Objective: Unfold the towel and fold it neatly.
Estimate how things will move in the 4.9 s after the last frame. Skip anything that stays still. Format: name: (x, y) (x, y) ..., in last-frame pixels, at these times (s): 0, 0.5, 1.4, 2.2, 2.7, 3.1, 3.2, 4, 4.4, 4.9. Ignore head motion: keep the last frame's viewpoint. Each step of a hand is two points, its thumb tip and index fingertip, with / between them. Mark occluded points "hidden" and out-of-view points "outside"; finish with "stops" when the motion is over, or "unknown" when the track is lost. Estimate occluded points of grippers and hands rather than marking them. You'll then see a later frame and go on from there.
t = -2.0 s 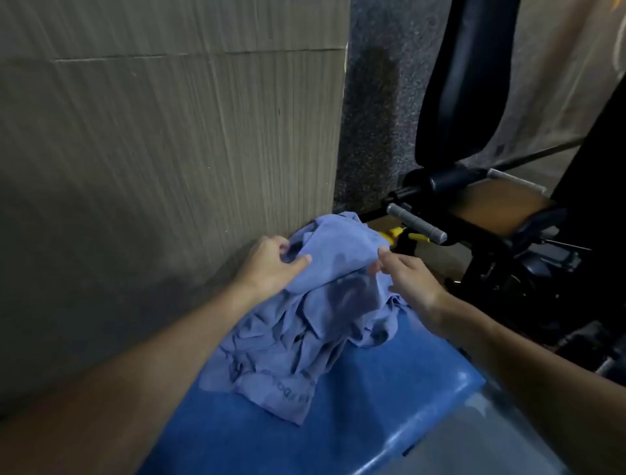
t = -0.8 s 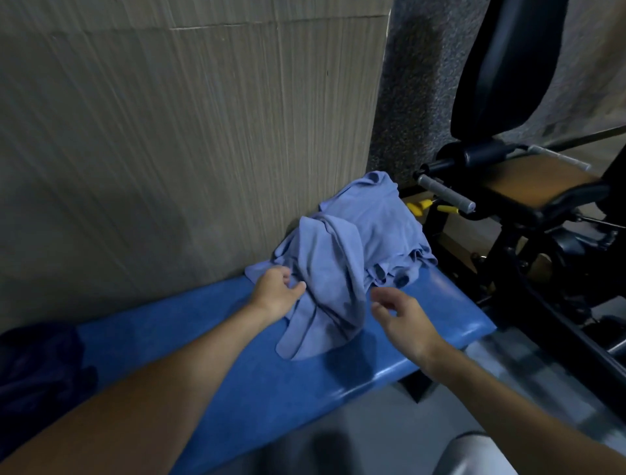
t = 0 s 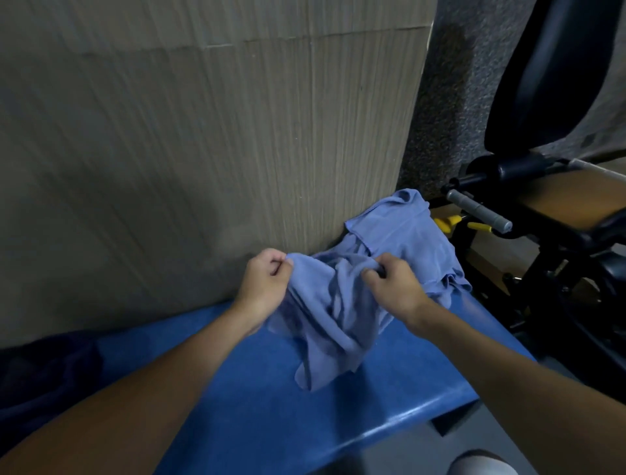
blue microfiber towel: (331, 311) (210, 349) (117, 352) (163, 322) (190, 396) (202, 455) (202, 455) (228, 432) (234, 432) (234, 431)
left hand: (288, 261)/(289, 266) (51, 274)/(63, 278) outside outside (44, 427)/(48, 432) outside (98, 472)/outside (172, 392)/(176, 369) (192, 387)/(189, 359) (166, 385)/(171, 383)
right hand: (367, 271)/(376, 281) (302, 271)/(296, 231) (249, 240)/(249, 221) (287, 230)/(292, 236) (304, 369)/(305, 383) (318, 436)/(319, 444) (306, 429)/(308, 440) (270, 362)/(267, 356) (293, 371)/(282, 339) (281, 361)/(277, 339)

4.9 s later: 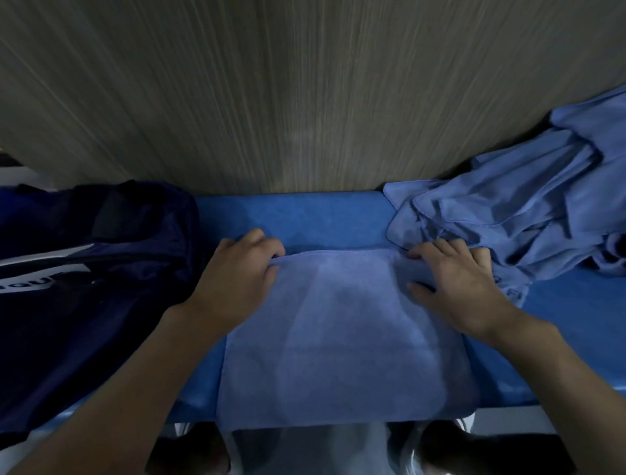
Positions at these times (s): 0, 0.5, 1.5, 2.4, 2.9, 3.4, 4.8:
blue microfiber towel: (345, 338) (346, 339) (425, 386) hidden hidden hidden (439, 404)
left hand: (271, 266)/(275, 266) (277, 267)/(265, 274) (151, 252)/(127, 271) unknown
right hand: (408, 277)/(406, 250) (416, 267)/(425, 261) outside unknown

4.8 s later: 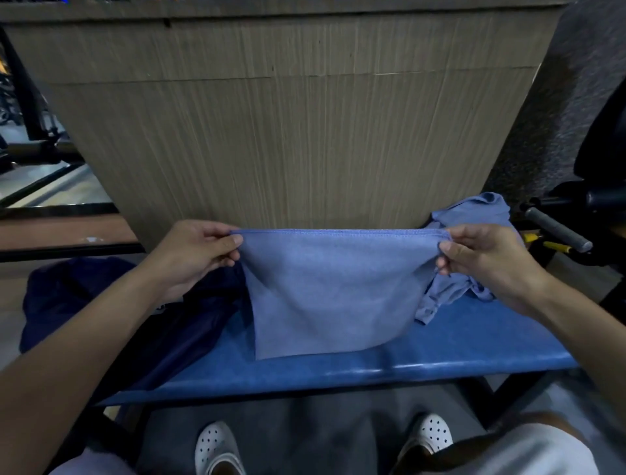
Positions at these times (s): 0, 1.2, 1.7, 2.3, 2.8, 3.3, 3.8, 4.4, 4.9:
blue microfiber towel: (337, 289) (331, 357) (331, 340) (329, 334) (327, 332) (332, 331) (328, 331) stops
left hand: (239, 240)/(244, 237) (246, 380)/(247, 383) (254, 327)/(254, 329) (263, 310)/(265, 313) (263, 308)/(266, 308) (316, 335)/(318, 314) (314, 336)/(309, 309) (311, 341)/(306, 313) (304, 338)/(300, 314)
right hand: (441, 243)/(432, 247) (423, 382)/(426, 388) (400, 316)/(399, 319) (386, 302)/(386, 306) (386, 298)/(388, 307) (383, 297)/(383, 296) (355, 335)/(359, 320) (353, 332)/(353, 311) (346, 325)/(345, 309)

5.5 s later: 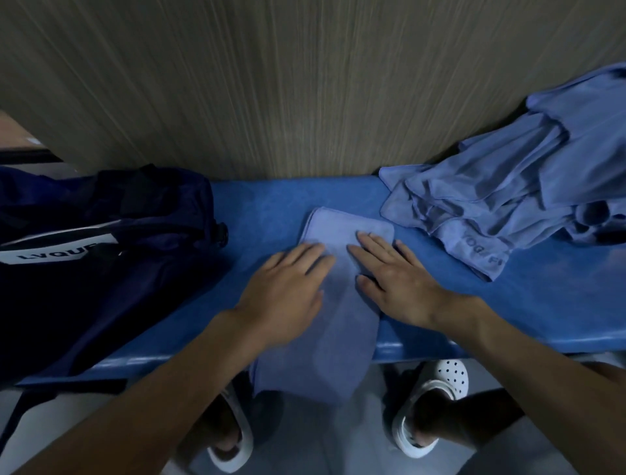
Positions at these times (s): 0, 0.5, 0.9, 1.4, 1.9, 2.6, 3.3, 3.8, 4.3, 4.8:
blue microfiber towel: (331, 304) (333, 298) (335, 288) (339, 284) (346, 281) (347, 294) (347, 298) (347, 297) (347, 283) (350, 278)
left hand: (317, 291)/(322, 269) (304, 238)/(297, 213) (308, 232)/(299, 228) (309, 221)/(310, 221) (312, 225)/(317, 210) (314, 252)/(327, 235) (300, 246)/(312, 251) (325, 250)/(319, 214) (319, 246)/(311, 204) (322, 233)/(320, 237)
right hand: (356, 273)/(350, 241) (354, 237)/(380, 202) (355, 241)/(374, 241) (371, 229)/(373, 225) (372, 226)/(374, 215) (380, 247)/(368, 231) (382, 258)/(374, 246) (375, 252)/(381, 207) (368, 244)/(375, 211) (386, 249)/(375, 229)

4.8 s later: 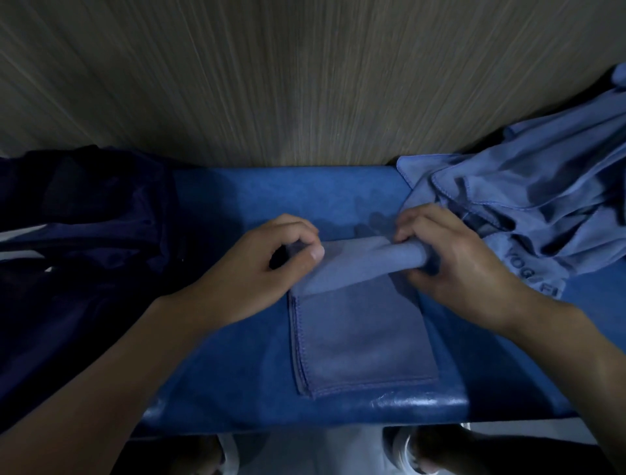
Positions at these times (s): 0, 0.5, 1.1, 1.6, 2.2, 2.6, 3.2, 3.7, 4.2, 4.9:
blue microfiber towel: (360, 311) (361, 315) (358, 303) (360, 288) (360, 293) (309, 218) (274, 169) (268, 163) (254, 166) (254, 166)
left hand: (324, 253)/(321, 256) (332, 287)/(336, 249) (331, 284)/(326, 249) (342, 297)/(346, 257) (344, 311)/(348, 261) (277, 215)/(280, 197) (268, 194)/(268, 149) (256, 192)/(257, 146) (555, 120)/(531, 103) outside
right hand: (407, 268)/(394, 244) (399, 288)/(391, 234) (385, 283)/(387, 249) (382, 321)/(406, 280) (377, 319)/(376, 264) (312, 235)/(326, 197) (288, 186)/(302, 152) (279, 175)/(302, 146) (606, 142)/(614, 132) outside

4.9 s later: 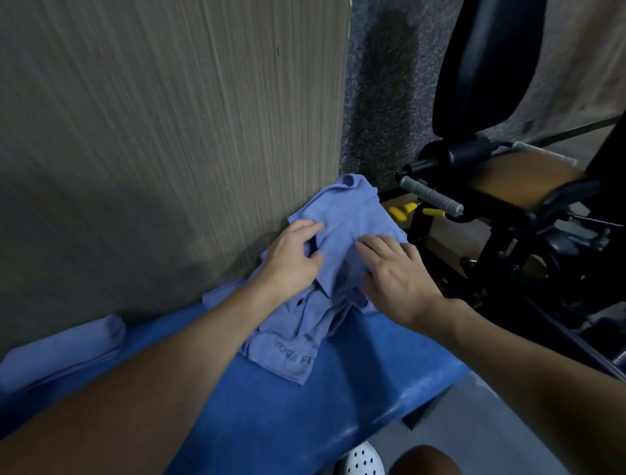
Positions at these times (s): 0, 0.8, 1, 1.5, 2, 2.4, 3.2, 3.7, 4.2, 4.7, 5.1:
blue microfiber towel: (342, 230) (313, 374) (313, 370) (306, 377) (269, 371) (205, 422) (144, 459) outside outside outside outside
left hand: (316, 251)/(318, 222) (289, 352)/(289, 361) (327, 337)/(333, 333) (312, 329)/(309, 344) (173, 345)/(183, 353) (65, 412)/(70, 428) outside outside outside outside unknown
right hand: (368, 275)/(360, 249) (371, 365)/(363, 335) (365, 361)/(355, 343) (329, 385)/(294, 371) (326, 357)/(330, 343) (258, 384)/(272, 357) (212, 369)/(209, 383) (214, 323)/(183, 310) (148, 275)/(150, 242) (170, 252)/(159, 207) (187, 251)/(174, 265)

